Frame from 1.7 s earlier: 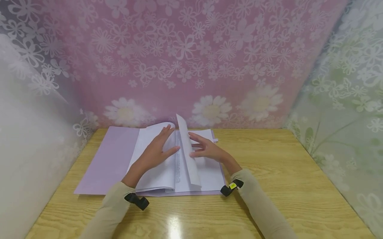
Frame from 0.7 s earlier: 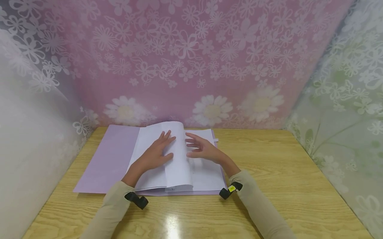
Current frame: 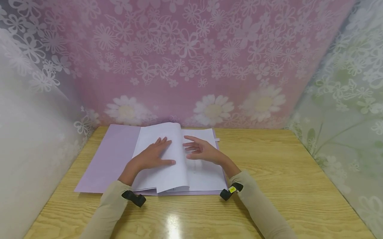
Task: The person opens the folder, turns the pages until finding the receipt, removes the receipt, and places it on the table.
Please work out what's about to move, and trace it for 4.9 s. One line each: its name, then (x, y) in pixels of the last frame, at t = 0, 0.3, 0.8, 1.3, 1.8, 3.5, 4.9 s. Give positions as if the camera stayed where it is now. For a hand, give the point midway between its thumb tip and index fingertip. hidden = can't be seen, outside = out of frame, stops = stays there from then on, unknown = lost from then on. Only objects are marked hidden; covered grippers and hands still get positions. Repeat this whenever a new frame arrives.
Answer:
white paper page: (169, 157) (164, 158) (160, 157) (157, 157) hidden (152, 159) (152, 159)
left hand: (177, 150) (174, 150) (171, 149) (170, 148) unknown
right hand: (190, 146) (192, 144) (204, 137) (212, 136) (214, 137) (214, 137) (215, 132)

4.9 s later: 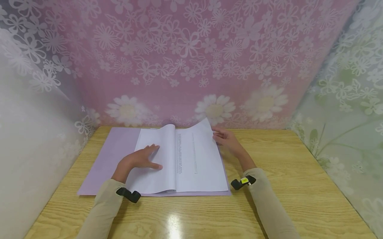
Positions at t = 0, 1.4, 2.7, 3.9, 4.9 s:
white paper page: (199, 158) (194, 157) (189, 157) (188, 154) (184, 153)
right hand: (216, 132) (208, 142) (200, 145) (196, 149) (194, 151)

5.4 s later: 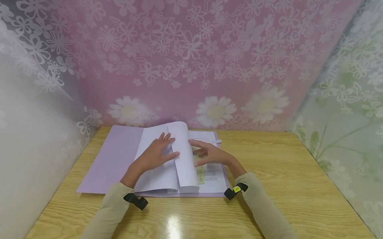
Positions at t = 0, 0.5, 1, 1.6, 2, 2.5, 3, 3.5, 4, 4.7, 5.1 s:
white paper page: (183, 155) (181, 157) (170, 158) (162, 158) (159, 159) (157, 159) (155, 160) stops
left hand: (181, 146) (180, 149) (180, 151) (178, 154) (175, 155) unknown
right hand: (195, 152) (195, 151) (193, 152) (190, 155) (190, 156) (192, 150) (193, 143) (194, 142) (191, 145) (192, 150) (193, 151)

